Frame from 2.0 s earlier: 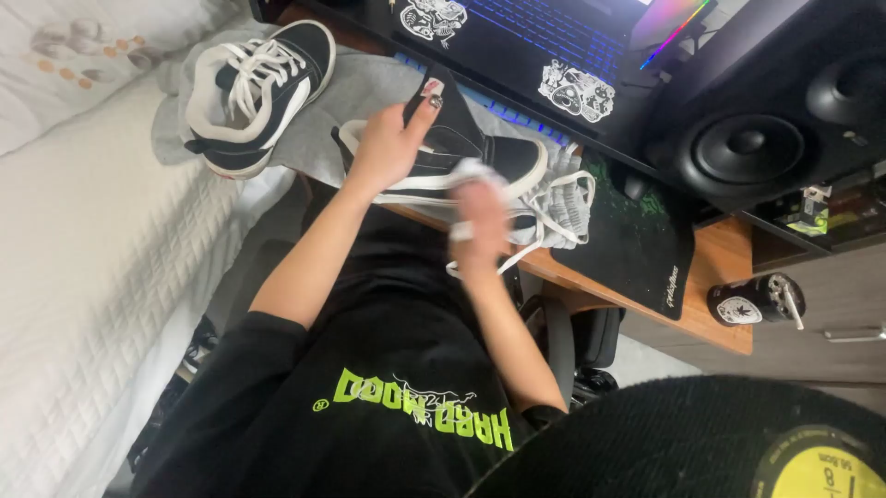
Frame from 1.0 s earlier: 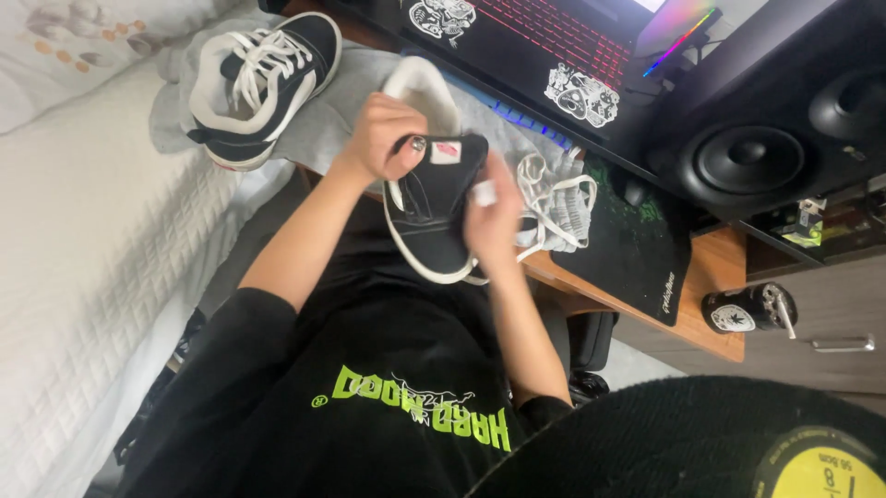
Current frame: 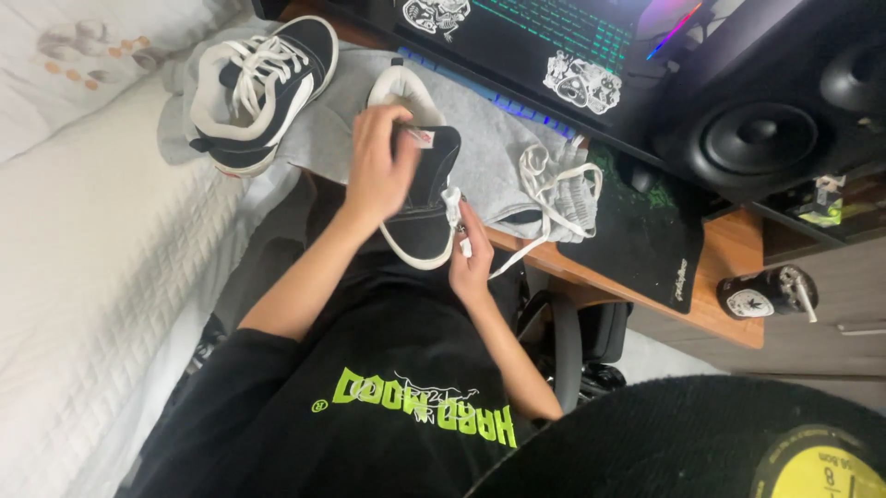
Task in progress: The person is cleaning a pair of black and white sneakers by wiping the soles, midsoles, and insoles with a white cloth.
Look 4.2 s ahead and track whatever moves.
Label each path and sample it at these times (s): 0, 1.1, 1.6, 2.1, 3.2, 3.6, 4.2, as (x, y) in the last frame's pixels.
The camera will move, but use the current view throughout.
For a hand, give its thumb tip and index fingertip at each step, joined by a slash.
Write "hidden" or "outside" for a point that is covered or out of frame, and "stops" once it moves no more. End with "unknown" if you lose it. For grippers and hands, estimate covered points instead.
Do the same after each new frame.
unlaced black and white sneaker: (413, 169) (444, 177) (436, 172) (436, 152) (442, 138) stops
white cloth: (454, 210) (425, 210) (448, 177) (560, 156) (518, 170) (503, 165) (504, 163)
left hand: (405, 135)/(409, 120) (429, 156)/(417, 111) (440, 154)/(449, 110) (432, 111)/(470, 105) (468, 142)/(481, 108) (468, 139)/(479, 105) (466, 139)/(475, 101)
right hand: (461, 229)/(460, 202) (437, 231)/(432, 222) (461, 201)/(451, 187) (564, 180)/(590, 146) (518, 186)/(513, 164) (497, 184)/(489, 167) (503, 183)/(491, 184)

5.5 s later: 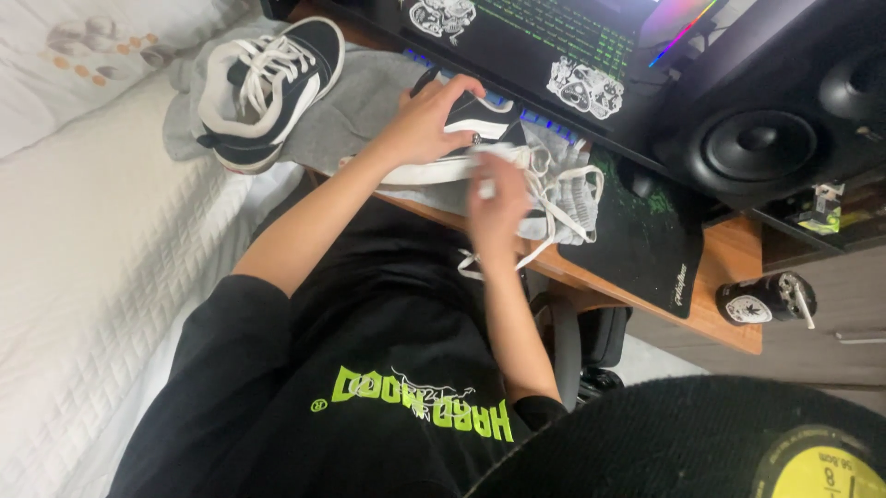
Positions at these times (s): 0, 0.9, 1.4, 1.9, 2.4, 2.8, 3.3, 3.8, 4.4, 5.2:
white cloth: (491, 160) (527, 163) (495, 170) (430, 188) (415, 199) (427, 192) (411, 204) (432, 194) (509, 160) (479, 169)
right hand: (484, 172)/(480, 156) (533, 167)/(533, 143) (508, 189)/(500, 160) (450, 197)/(450, 170) (434, 204)/(434, 179) (446, 201)/(447, 173) (430, 198)/(425, 185) (448, 187)/(450, 176) (520, 164)/(525, 151) (492, 164)/(496, 157)

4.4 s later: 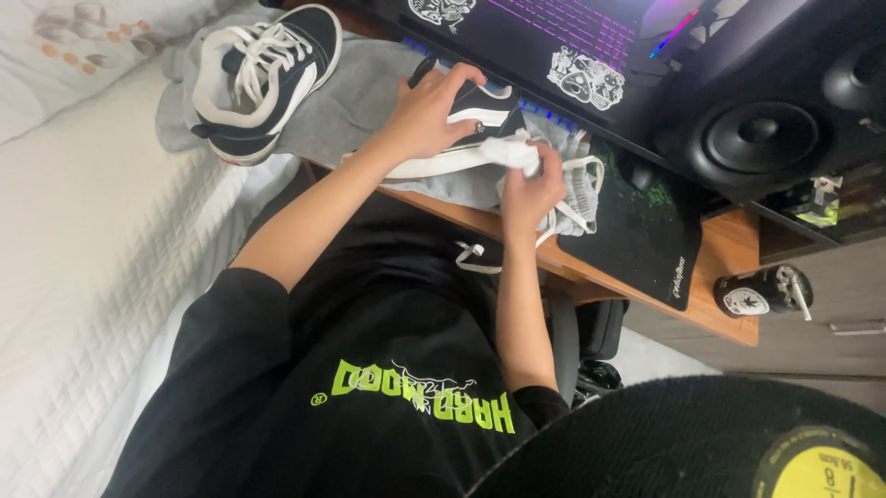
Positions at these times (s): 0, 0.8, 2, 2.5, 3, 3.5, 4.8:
white cloth: (511, 154) (481, 163) (435, 191) (516, 141) (515, 168) (501, 215) (476, 195)
left hand: (475, 125)/(480, 89) (474, 123)/(478, 87) (471, 121)/(473, 85) (473, 125)/(476, 88) (473, 124)/(476, 85) (456, 131)/(476, 98) (471, 153)/(440, 116)
right hand: (523, 158)/(528, 145) (494, 157)/(498, 151) (450, 182)/(450, 173) (529, 146)/(535, 140) (528, 158)/(532, 154) (508, 198)/(519, 198) (489, 179)/(493, 178)

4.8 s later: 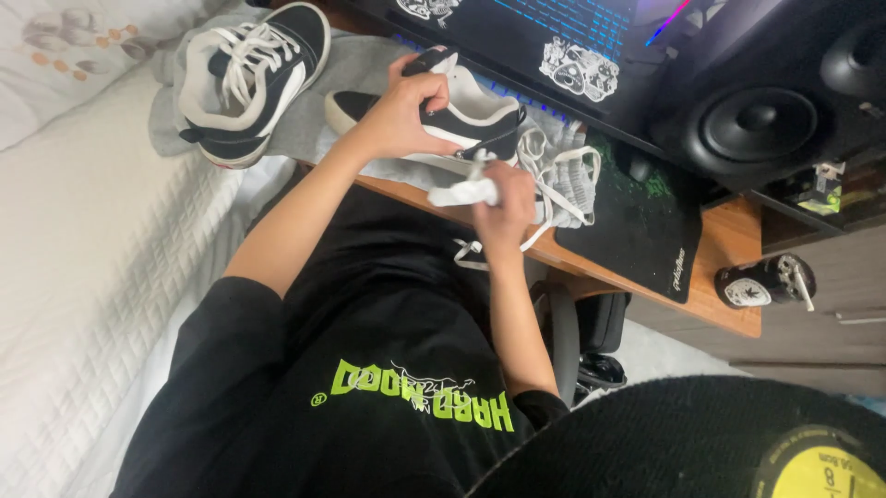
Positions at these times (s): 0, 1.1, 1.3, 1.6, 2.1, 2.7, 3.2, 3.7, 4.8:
unlaced black and white sneaker: (429, 122) (423, 119) (423, 118) (422, 116) (420, 131) (417, 128) (402, 132) (397, 136) (442, 149)
white cloth: (467, 191) (489, 190) (473, 201) (476, 202) (528, 179) (469, 204) (455, 220) (485, 225) (446, 208)
left hand: (460, 148)/(426, 112) (451, 135)/(413, 95) (448, 131)/(415, 94) (444, 133)/(405, 93) (437, 125)/(383, 103) (409, 122)/(384, 134) (401, 138)/(394, 143) (437, 210)/(410, 194) (398, 168)/(383, 171)
right hand: (479, 174)/(483, 173) (505, 176)/(510, 177) (485, 187)/(494, 179) (484, 183)/(500, 177) (527, 165)/(538, 163) (474, 194)/(477, 182) (448, 204)/(458, 199) (478, 202)/(485, 199) (461, 190)/(453, 171)

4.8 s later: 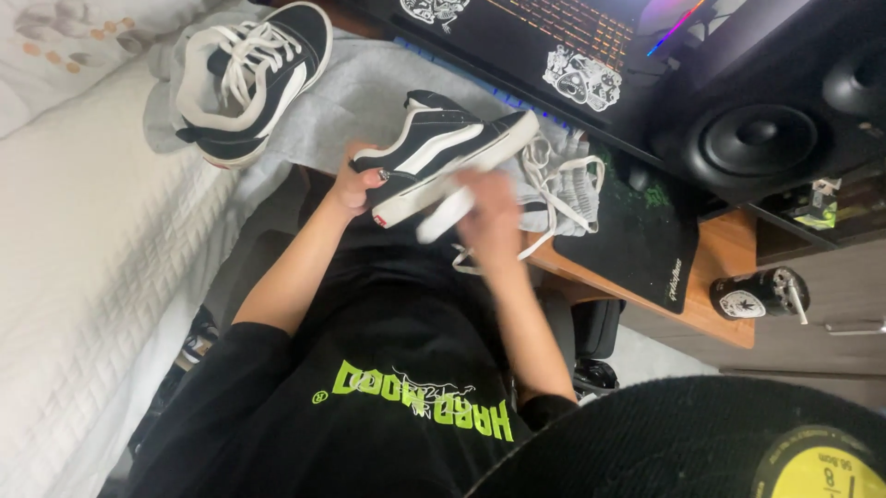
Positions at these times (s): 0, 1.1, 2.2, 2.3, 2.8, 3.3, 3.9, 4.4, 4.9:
white cloth: (446, 214) (420, 227) (483, 170) (417, 230) (487, 187) (426, 227) (435, 215) (500, 153) (471, 197)
right hand: (461, 197)/(454, 178) (439, 211)/(435, 211) (485, 165)/(498, 167) (425, 210)/(430, 215) (494, 166)/(507, 179) (440, 209)/(440, 211) (445, 196)/(449, 201) (511, 149)/(519, 148) (479, 175)/(487, 180)

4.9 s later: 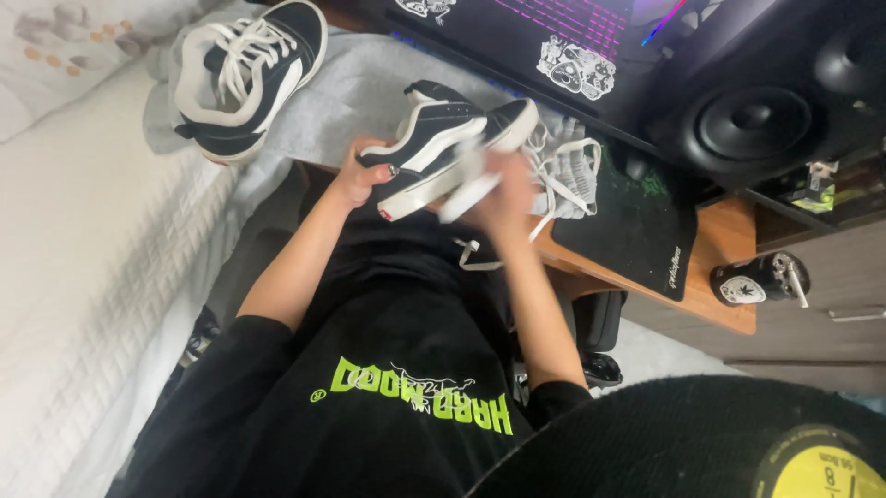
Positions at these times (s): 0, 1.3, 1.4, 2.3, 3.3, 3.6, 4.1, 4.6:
unlaced black and white sneaker: (444, 147) (441, 141) (441, 140) (443, 142) (450, 151) (450, 151) (455, 130) (442, 131)
white cloth: (469, 190) (480, 179) (471, 185) (432, 228) (517, 185) (510, 185) (591, 171) (446, 142)
left hand: (410, 172)/(391, 167) (399, 162)/(379, 166) (398, 159)/(379, 164) (399, 160)/(379, 167) (419, 172)/(414, 143) (458, 162)/(425, 151) (452, 159)/(441, 164) (411, 146)/(408, 145)
right hand: (477, 168)/(484, 171) (495, 150)/(502, 171) (486, 160)/(495, 179) (434, 197)/(445, 217) (515, 170)/(519, 148) (520, 185)/(518, 156) (584, 170)/(604, 155) (457, 125)/(440, 117)

